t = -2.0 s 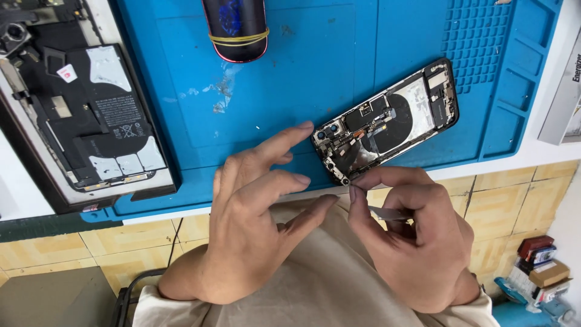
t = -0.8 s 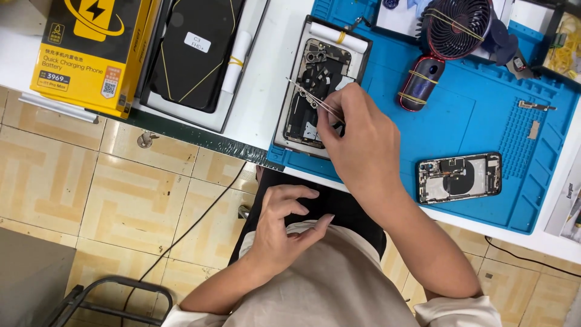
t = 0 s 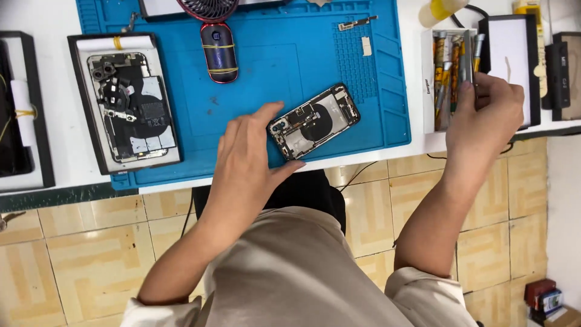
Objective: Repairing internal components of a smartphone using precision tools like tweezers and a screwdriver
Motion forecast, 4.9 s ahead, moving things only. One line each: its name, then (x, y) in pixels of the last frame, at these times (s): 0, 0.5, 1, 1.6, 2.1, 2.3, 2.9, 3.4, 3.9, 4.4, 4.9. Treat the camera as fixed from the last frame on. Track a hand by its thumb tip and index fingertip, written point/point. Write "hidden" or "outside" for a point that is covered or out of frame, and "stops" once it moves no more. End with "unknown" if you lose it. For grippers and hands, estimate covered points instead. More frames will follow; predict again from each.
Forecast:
open smartphone chassis: (314, 122) (312, 127) (299, 156) (296, 158) (271, 131) (276, 129) (272, 133) (272, 133) (272, 133) (286, 129) (287, 138)
metal tweezers: (470, 65) (452, 77) (452, 77) (452, 77) (452, 77) (452, 77) (452, 77) (452, 77) (452, 77) hidden hidden
silver and yellow screwdriver: (478, 51) (478, 51) (478, 51) (478, 51) (478, 51) (478, 51) (478, 51) (478, 51) (471, 60) (497, 56) (488, 95)
left hand: (299, 166)/(279, 107) (265, 138)/(298, 124) (281, 169)/(264, 118) (280, 172)/(262, 121) (269, 126)/(247, 88) (278, 125)/(266, 88) (326, 249)/(323, 249) (296, 190)/(292, 171) (291, 179)/(291, 163) (299, 170)/(299, 151) (277, 165)/(286, 154)
right hand: (472, 87)/(472, 75) (340, 103)/(321, 101) (338, 151)/(328, 136) (309, 140)/(306, 117) (505, 88)/(518, 72) (471, 93)/(479, 73) (492, 97)/(482, 85) (511, 76)/(499, 59) (467, 82)/(478, 69) (496, 69)/(500, 63) (498, 92)/(489, 84)

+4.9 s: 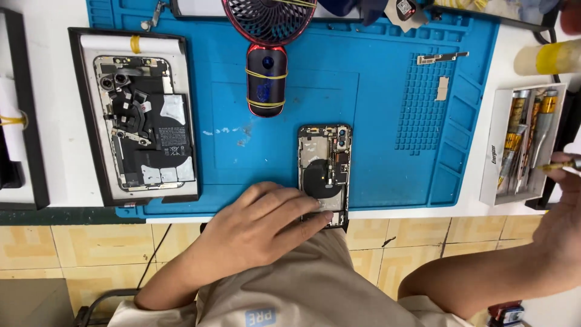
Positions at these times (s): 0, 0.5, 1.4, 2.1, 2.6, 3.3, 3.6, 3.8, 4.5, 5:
silver and yellow screwdriver: (565, 165) (401, 137) (368, 158) (369, 154) (383, 147) (381, 147) (385, 144) (387, 145) (407, 142) (463, 187)
left hand: (312, 218)/(327, 210) (313, 224)/(327, 213) (313, 218)/(320, 212) (320, 226)/(330, 211) (316, 218)/(326, 210) (316, 220)/(325, 211) (318, 219)/(325, 210) (317, 219)/(324, 210) (319, 222)/(324, 212) (305, 230)/(328, 218)
right hand: outside/(576, 158) (380, 127)/(435, 118) (334, 143)/(375, 159) (337, 157)/(405, 159) (367, 144)/(413, 142) (358, 135)/(408, 137) (361, 137)/(412, 130) (352, 135)/(414, 130) (371, 133)/(450, 123) (436, 159)/(447, 142)

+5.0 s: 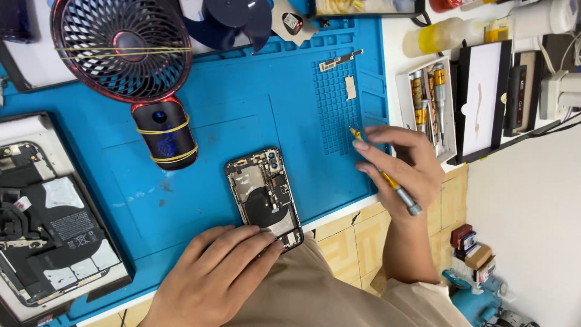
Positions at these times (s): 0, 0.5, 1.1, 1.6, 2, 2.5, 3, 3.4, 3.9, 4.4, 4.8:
silver and yellow screwdriver: (388, 177) (374, 158) (369, 158) (361, 153) (359, 153) (356, 158) (389, 155) (427, 186) (293, 147) (286, 147) (282, 149)
left hand: (260, 266)/(279, 247) (261, 263)/(278, 245) (261, 264)/(278, 245) (265, 255)/(273, 245) (267, 256)/(274, 245) (268, 257)/(275, 245) (261, 259)/(276, 244) (265, 258)/(269, 247) stops
right hand: (358, 161)/(361, 144) (349, 140)/(343, 132) (348, 140)/(337, 131) (342, 137)/(330, 131) (343, 136)/(331, 131) (340, 137)/(333, 127) (365, 149)/(366, 142) (400, 172)/(383, 176) (267, 160)/(267, 149) (265, 159)/(262, 148) (262, 163)/(258, 151)

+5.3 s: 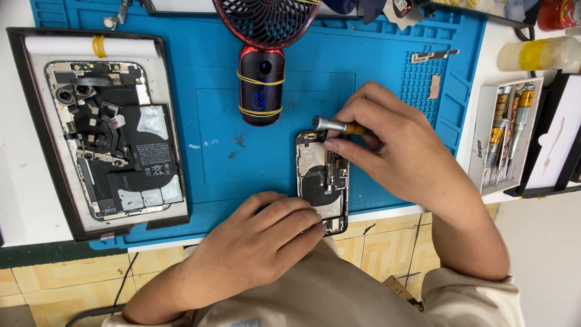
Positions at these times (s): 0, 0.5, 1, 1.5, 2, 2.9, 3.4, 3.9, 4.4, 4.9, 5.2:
open smartphone chassis: (322, 183) (321, 182) (319, 181) (320, 181) (321, 182) (322, 180) (321, 183) (324, 187) (341, 193) (316, 185) (314, 186)
silver and yellow screwdriver: (354, 129) (362, 139) (414, 146) (455, 123) (452, 120) (464, 191) (531, 163) (537, 143) hidden hidden hidden
tiny metal bracket: (324, 139) (330, 145) (376, 138) (426, 105) (417, 104) stops
left hand: (312, 231)/(319, 226) (315, 234)/(320, 226) (312, 235)/(319, 226) (306, 237)/(324, 227) (307, 236)/(325, 226) (315, 236)/(324, 225) (315, 240)/(334, 220) (319, 243)/(338, 223) (356, 274)/(378, 245) (338, 264)/(350, 246) (332, 253)/(343, 242)
right hand: (328, 144)/(338, 128) (335, 148)/(340, 135) (382, 143)/(386, 137) (433, 106)/(443, 105) (423, 105)/(429, 98) (482, 192)/(453, 166) (513, 175)/(520, 161) (548, 162)/(545, 155) (490, 132)/(509, 128) (487, 125)/(501, 117) (484, 126)/(503, 120)

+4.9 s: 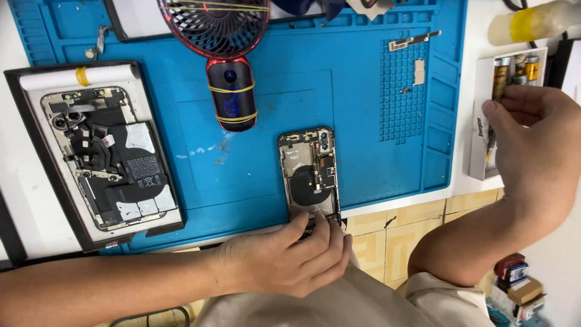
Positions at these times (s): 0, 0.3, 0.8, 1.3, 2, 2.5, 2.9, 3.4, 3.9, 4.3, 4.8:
open smartphone chassis: (310, 180) (309, 182) (309, 180) (314, 179) (317, 177) (320, 177) (321, 177) (318, 179) (312, 182) (315, 176) (316, 176)
worn yellow screwdriver: (498, 89) (502, 96) (539, 130) (403, 148) (401, 150) (388, 164) (392, 169) (386, 172) (380, 185) (395, 159) (393, 165)
left hand: (336, 257)/(347, 238) (330, 246)/(340, 234) (330, 242)/(331, 231) (333, 246)/(337, 223) (334, 242)/(339, 220) (336, 240)/(339, 217) (337, 236)/(341, 217) (336, 245)/(344, 222) (335, 249)/(341, 228) (337, 241)/(341, 220) (337, 243)/(340, 222)
right hand: (491, 102)/(506, 91) (490, 103)/(511, 95) (560, 123)/(547, 114) (383, 161)/(440, 136) (380, 152)/(387, 137) (372, 157)/(435, 170) (385, 201)/(428, 175) (364, 168)/(404, 162) (341, 184)/(380, 154) (367, 166)/(437, 157) (357, 158)/(416, 148)

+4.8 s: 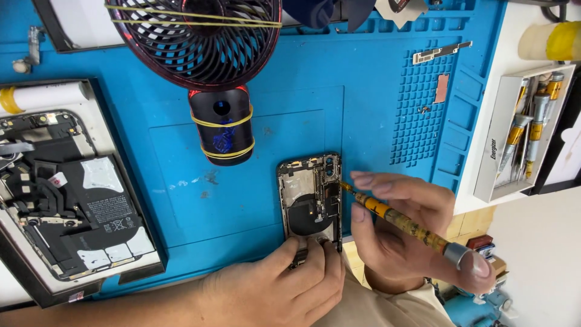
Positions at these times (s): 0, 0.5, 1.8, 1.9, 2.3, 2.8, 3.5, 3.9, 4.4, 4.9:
worn yellow screwdriver: (404, 223) (411, 218) (401, 227) (401, 226) (421, 225) (475, 213) (447, 180) (443, 178) (482, 217) (389, 200)
right hand: (359, 198)/(437, 219) (367, 193)/(478, 251) (356, 215)/(381, 186) (364, 206)/(387, 191) (383, 194)/(512, 266) (447, 186)/(460, 172) (431, 159)/(431, 139) (434, 151)/(431, 138) (462, 202)/(453, 184) (351, 184)/(358, 179)

